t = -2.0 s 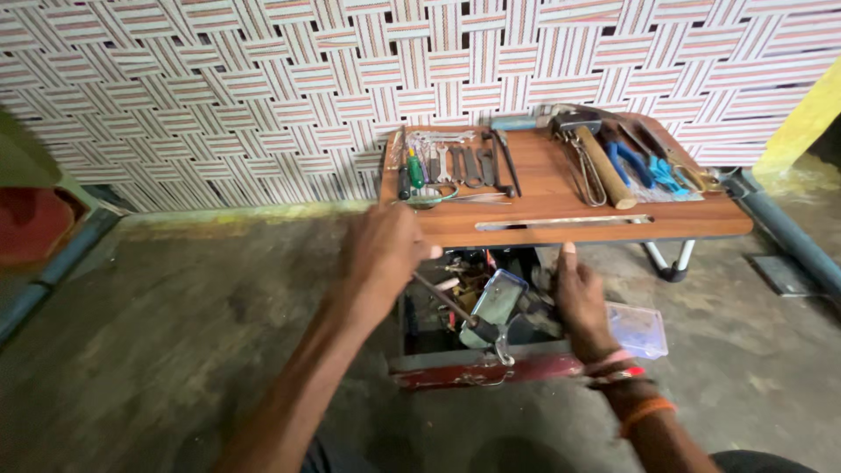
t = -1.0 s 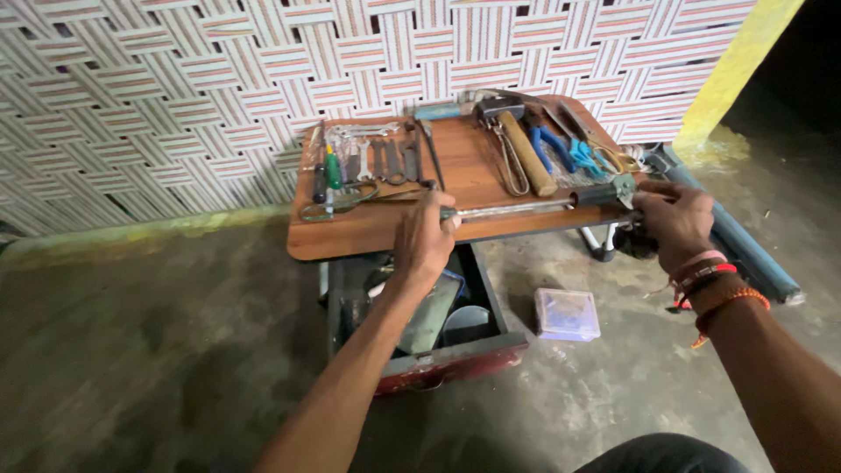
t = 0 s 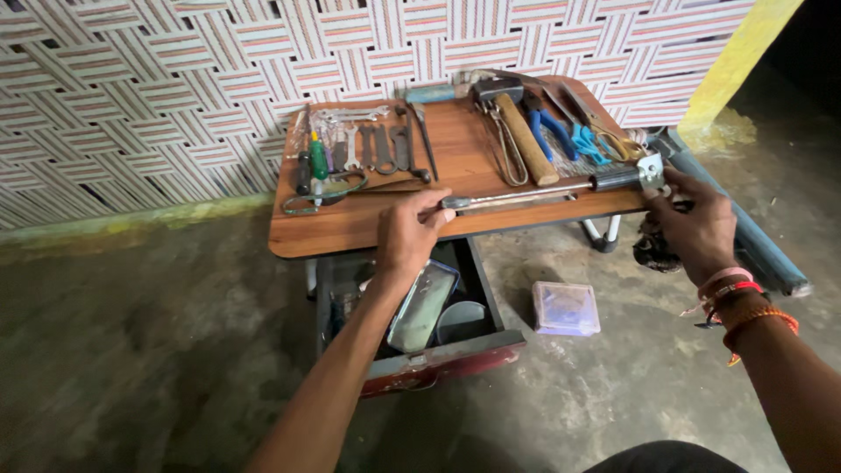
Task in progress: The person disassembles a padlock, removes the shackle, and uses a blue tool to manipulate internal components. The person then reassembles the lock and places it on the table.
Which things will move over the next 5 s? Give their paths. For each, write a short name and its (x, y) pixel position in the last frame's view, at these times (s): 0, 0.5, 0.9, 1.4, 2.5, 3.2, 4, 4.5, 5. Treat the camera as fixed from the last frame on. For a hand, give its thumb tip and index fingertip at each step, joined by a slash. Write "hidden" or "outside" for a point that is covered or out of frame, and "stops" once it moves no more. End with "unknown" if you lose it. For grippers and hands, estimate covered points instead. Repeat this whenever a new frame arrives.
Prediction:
black and white patterned rag: (657, 244) (665, 248) (665, 247) (667, 248) (657, 253) (637, 256) (400, 312) (441, 319) (430, 312)
left hand: (451, 212)/(444, 189) (451, 210)/(443, 190) (447, 210)/(442, 192) (445, 209)/(440, 193) (443, 216)/(440, 201) (434, 221)/(425, 191) (398, 324)/(402, 313) (378, 329)/(372, 323) (382, 340)/(376, 340)
right hand: (648, 195)/(663, 172) (652, 196)/(661, 168) (651, 197)/(663, 170) (652, 197)/(661, 171) (645, 203)/(662, 171) (663, 200)/(683, 198) (405, 317)/(406, 295) (442, 319)/(442, 302) (438, 328)/(437, 306)

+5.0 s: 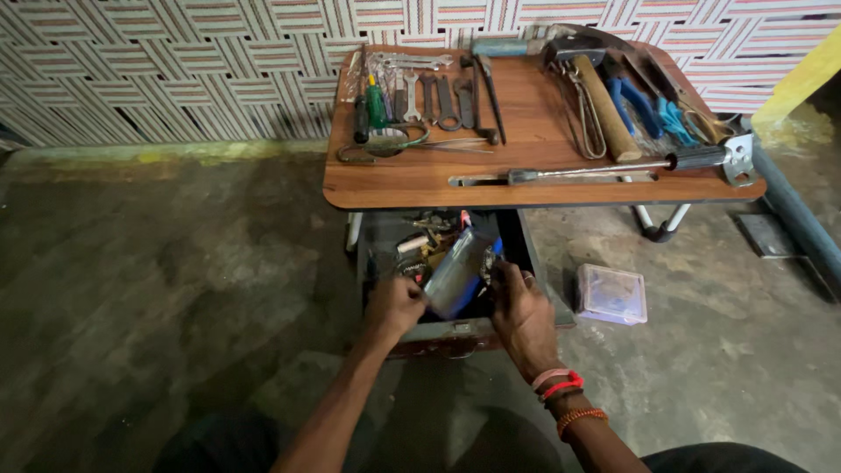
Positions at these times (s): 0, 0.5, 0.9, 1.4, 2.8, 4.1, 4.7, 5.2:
black and white patterned rag: (490, 271) (504, 270) (511, 267) (533, 259) (532, 256) (486, 275) (494, 270) (486, 276)
shallow metal tin with blue rim: (459, 273) (421, 244) (410, 242) (391, 242) stops
thin blue paintbrush: hidden hidden hidden hidden hidden (498, 233) (452, 291) (446, 291)
left hand: (427, 296)/(419, 295) (397, 261)/(403, 272) (388, 264)/(384, 261) (452, 266)/(461, 239) (475, 264)/(478, 250) (457, 286)/(461, 279) (437, 300)/(435, 296) (433, 299)/(433, 294)
right hand: (498, 288)/(499, 265) (509, 280)/(517, 258) (514, 276)/(521, 256) (534, 271)/(542, 253) (534, 275)/(542, 254) (482, 274)/(490, 264) (503, 258)/(499, 256) (486, 266)/(480, 265)

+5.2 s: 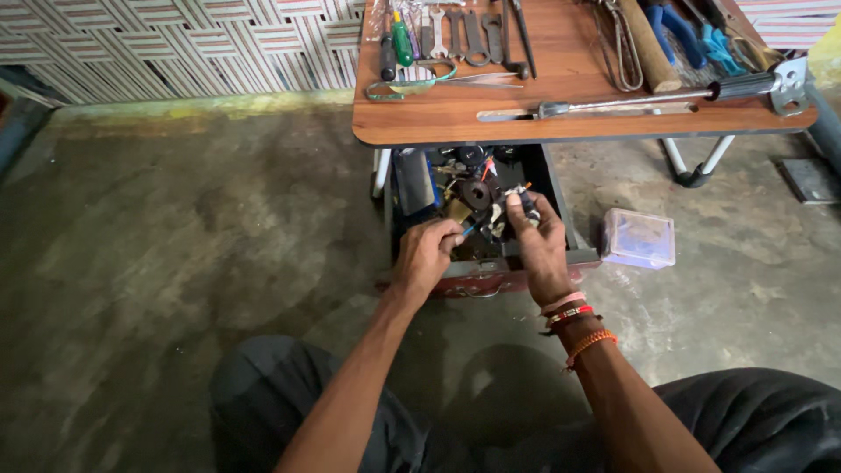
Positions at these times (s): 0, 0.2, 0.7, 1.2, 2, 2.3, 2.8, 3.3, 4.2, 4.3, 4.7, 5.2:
black and white patterned rag: (513, 210) (531, 212) (524, 213) (465, 234) (499, 204) (517, 216) (526, 220) (517, 238) (508, 267) (519, 254) (499, 265) (509, 226)
thin blue paintbrush: (472, 227) (483, 227) (478, 229) (477, 190) (489, 188) (494, 195) (504, 206) (515, 218) (503, 227) (501, 224) (502, 223) (501, 209)
left hand: (459, 236)/(458, 231) (459, 236)/(459, 231) (456, 233)/(459, 230) (445, 236)/(449, 219) (489, 191)/(487, 174) (512, 188)/(509, 178) (523, 196)/(523, 184) (520, 198)/(518, 188) (505, 191)/(507, 187) (505, 192)/(506, 188) (509, 195)/(503, 189) (502, 195)/(500, 175)
right hand: (513, 200)/(507, 201) (548, 193)/(536, 193) (536, 198)/(529, 196) (463, 213)/(468, 207) (487, 207)/(495, 196) (498, 218)/(504, 210) (508, 220)/(513, 209) (504, 233)/(510, 223) (509, 254)/(521, 231) (513, 243)/(533, 211) (496, 244)/(504, 232) (500, 239)/(508, 203)

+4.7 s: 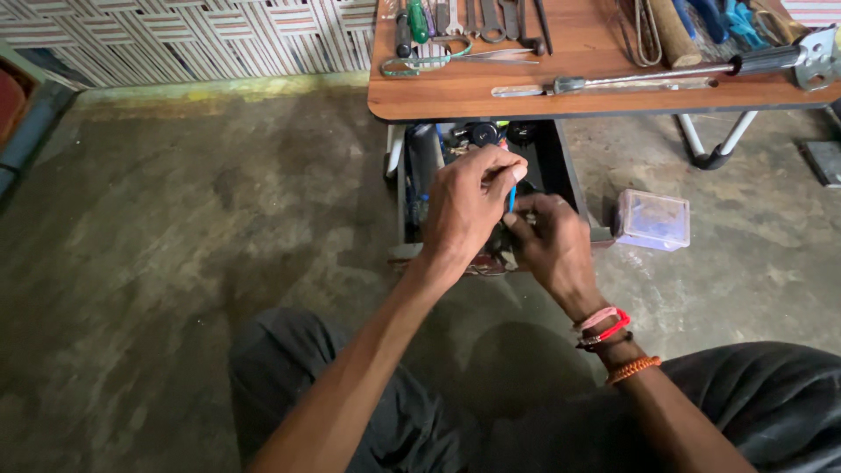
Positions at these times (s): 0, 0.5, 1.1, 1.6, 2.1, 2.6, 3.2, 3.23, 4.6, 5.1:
black and white patterned rag: (509, 239) (520, 200) (524, 212) (519, 235) (525, 215) (529, 212) (508, 243) (510, 242) (553, 204) (550, 206)
thin blue paintbrush: (513, 194) (512, 181) (517, 195) (520, 204) (521, 202) (527, 195) (512, 212) (513, 213) (537, 178) (539, 182)
left hand: (520, 166)/(515, 160) (513, 167)/(512, 146) (523, 170)/(518, 150) (535, 180)/(532, 166) (532, 181)/(529, 173) (532, 184)/(527, 176) (524, 181)/(519, 174) (524, 182)/(519, 175) (535, 192)/(533, 177) (536, 193)/(534, 180)
right hand: (507, 218)/(515, 207) (510, 212)/(519, 177) (511, 220)/(526, 196) (512, 241)/(517, 216) (520, 220)/(527, 199) (528, 220)/(532, 195) (510, 250)/(514, 229) (511, 249)/(514, 229) (550, 178)/(544, 171) (554, 179)/(542, 172)

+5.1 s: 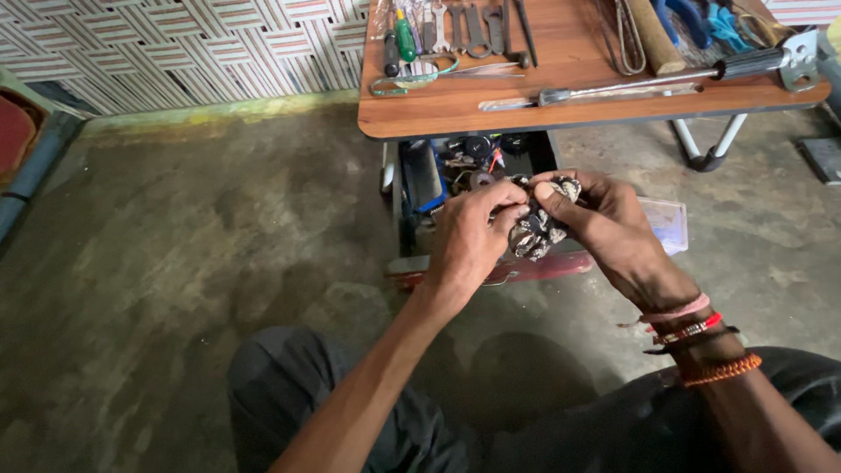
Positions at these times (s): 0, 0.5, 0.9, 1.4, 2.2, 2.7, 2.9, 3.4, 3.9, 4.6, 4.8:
black and white patterned rag: (540, 219) (541, 222) (540, 222) (541, 223) (539, 224) (542, 225) (540, 225) (533, 221) (531, 217) (442, 137) (423, 127)
thin blue paintbrush: (528, 196) (527, 196) (528, 196) (526, 195) (526, 197) (529, 201) (529, 197) (523, 196) (519, 193) (410, 212) (374, 218)
left hand: (527, 206)/(523, 194) (528, 208)/(524, 196) (528, 207)/(522, 195) (526, 208)/(523, 195) (526, 209)/(521, 195) (528, 210)/(525, 196) (527, 210)/(524, 196) (521, 208)/(518, 197) (518, 202)/(514, 191) (412, 174)/(407, 159) (377, 163)/(379, 142)
right hand: (543, 193)/(531, 186) (547, 192)/(533, 185) (545, 191)/(532, 182) (545, 196)/(535, 184) (544, 191)/(531, 184) (545, 192)/(534, 187) (547, 191)/(536, 186) (540, 194)/(529, 184) (534, 187)/(530, 174) (439, 106)/(451, 82) (423, 112)/(428, 78)

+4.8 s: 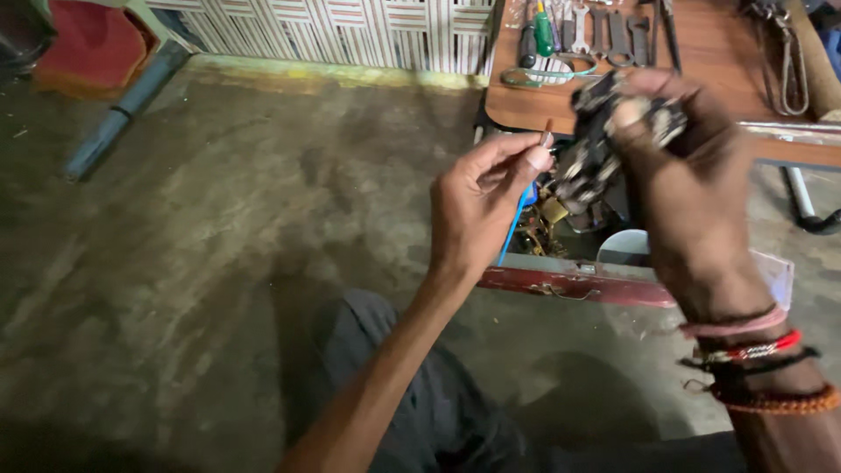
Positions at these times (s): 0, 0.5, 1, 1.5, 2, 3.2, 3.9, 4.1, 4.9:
black and white patterned rag: (607, 131) (536, 162) (515, 184) (506, 207) (563, 166) (684, 236) (684, 222) (681, 222) (640, 260)
thin blue paintbrush: (518, 213) (512, 131) (494, 144) (480, 141) (519, 159) (661, 213) hidden hidden (637, 219)
left hand: (540, 159)/(542, 139) (513, 131)/(511, 116) (484, 111)/(481, 107) (459, 95)/(456, 87) (521, 143)/(523, 125) (656, 219)/(656, 210) (638, 230)/(644, 214) (634, 231)/(645, 215) (633, 221)/(628, 215)
right hand: (614, 116)/(629, 83) (516, 150)/(526, 122) (502, 175)/(513, 144) (503, 201)/(510, 161) (556, 168)/(582, 128) (670, 224)/(684, 202) (667, 225)/(689, 194) (670, 217)/(683, 195) (627, 252)/(631, 231)

